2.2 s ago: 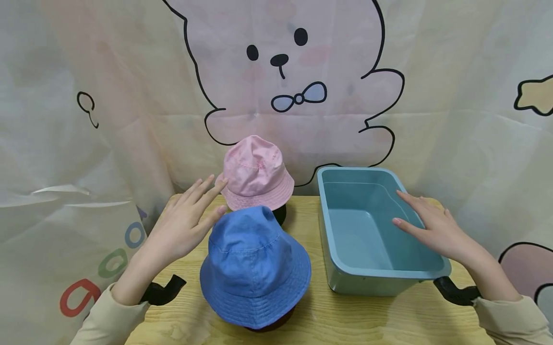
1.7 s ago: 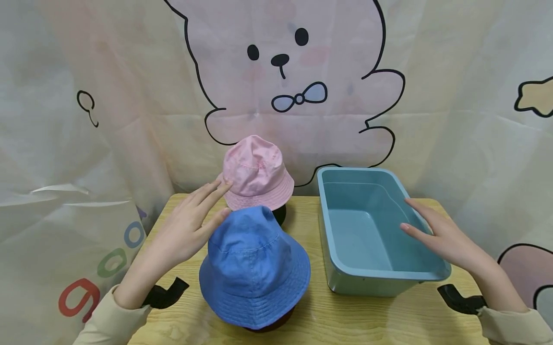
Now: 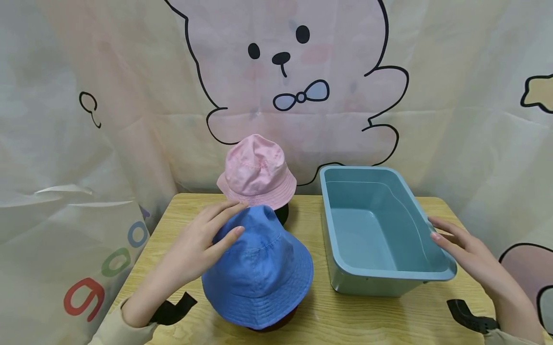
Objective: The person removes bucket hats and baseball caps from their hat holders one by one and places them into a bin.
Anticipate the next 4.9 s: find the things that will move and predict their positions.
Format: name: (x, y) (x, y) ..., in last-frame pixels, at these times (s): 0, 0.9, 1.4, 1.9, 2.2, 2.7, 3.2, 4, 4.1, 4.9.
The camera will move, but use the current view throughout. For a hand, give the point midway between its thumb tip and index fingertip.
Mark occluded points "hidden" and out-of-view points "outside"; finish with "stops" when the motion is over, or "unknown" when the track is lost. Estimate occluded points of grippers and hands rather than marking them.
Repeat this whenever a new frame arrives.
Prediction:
blue bucket hat: (257, 265) (257, 265) (257, 265) (259, 266) (259, 266) (258, 267) (258, 267) (260, 262) (260, 262) (271, 258)
left hand: (249, 218) (250, 226) (249, 227) (250, 227) (251, 227) (249, 221) (249, 220) (251, 213) (251, 210) (265, 198)
right hand: (437, 227) (445, 237) (447, 239) stops

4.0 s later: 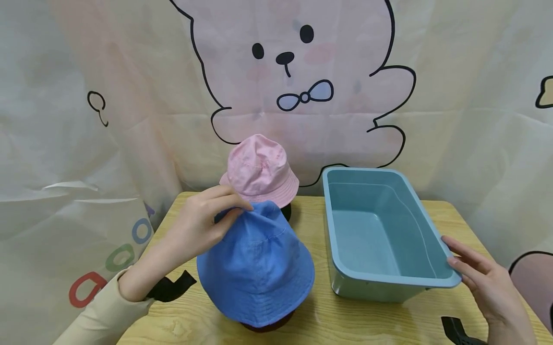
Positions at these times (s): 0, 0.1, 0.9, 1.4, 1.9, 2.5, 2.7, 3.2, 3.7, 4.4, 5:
blue bucket hat: (256, 263) (256, 262) (266, 259) (274, 251) (286, 247) (311, 239) (318, 237) (336, 233) (356, 225) (379, 222) (385, 222)
left hand: (248, 212) (248, 209) (261, 198) (272, 186) (290, 179) (320, 167) (331, 165) (350, 159) (379, 153) (410, 160) (418, 164)

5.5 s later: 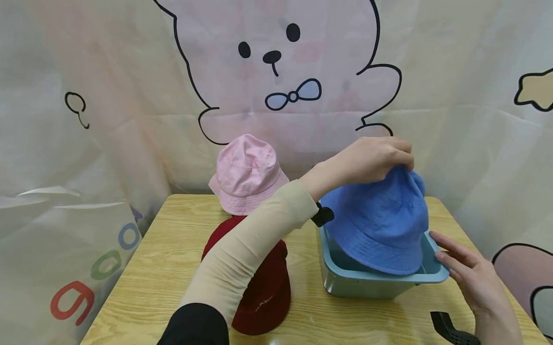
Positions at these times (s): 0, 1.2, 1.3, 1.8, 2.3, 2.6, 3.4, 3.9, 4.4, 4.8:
blue bucket hat: (377, 219) (374, 217) (375, 218) (373, 226) (364, 232) (362, 235) (361, 238) stops
left hand: (408, 166) (410, 174) (413, 176) (404, 185) (390, 196) (384, 200) (372, 206) (368, 209) (362, 211) (361, 214)

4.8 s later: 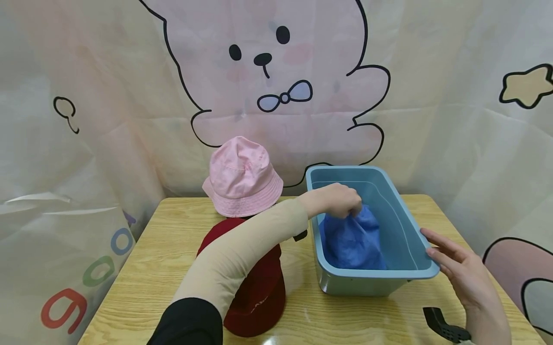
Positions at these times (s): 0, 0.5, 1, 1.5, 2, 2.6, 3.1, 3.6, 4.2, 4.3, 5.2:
left hand: (353, 213) (360, 205) (369, 194) (365, 193) (356, 210) (337, 234) (316, 258) (291, 269) (273, 273) (269, 273) (250, 277)

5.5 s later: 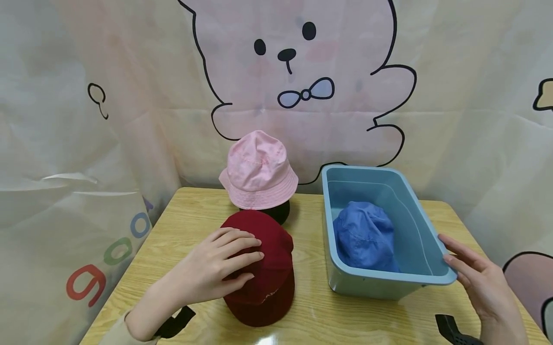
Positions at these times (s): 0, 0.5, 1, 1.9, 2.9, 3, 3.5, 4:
dark red baseball cap: (264, 269) (264, 269) (261, 267) (259, 272) (258, 261) (257, 259) (259, 254) (259, 254)
left hand: (261, 266) (262, 266) (263, 267) (264, 258) (267, 235) (266, 231) (268, 222) (270, 222)

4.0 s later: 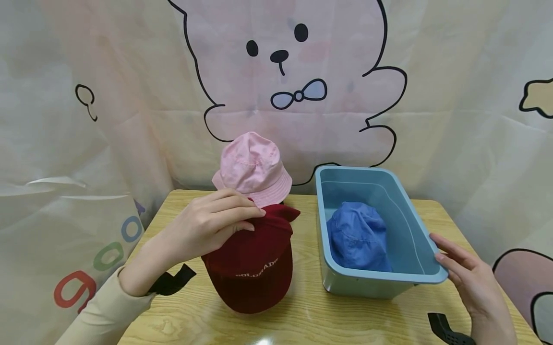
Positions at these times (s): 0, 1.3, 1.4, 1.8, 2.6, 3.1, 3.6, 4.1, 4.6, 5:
dark red baseball cap: (251, 257) (276, 258) (280, 258) (298, 252) (343, 240) (361, 230) (377, 219) (384, 204) (386, 213) (378, 221)
left hand: (263, 225) (305, 213) (309, 211) (327, 203) (378, 189) (401, 177) (417, 171) (424, 157) (424, 170) (414, 185)

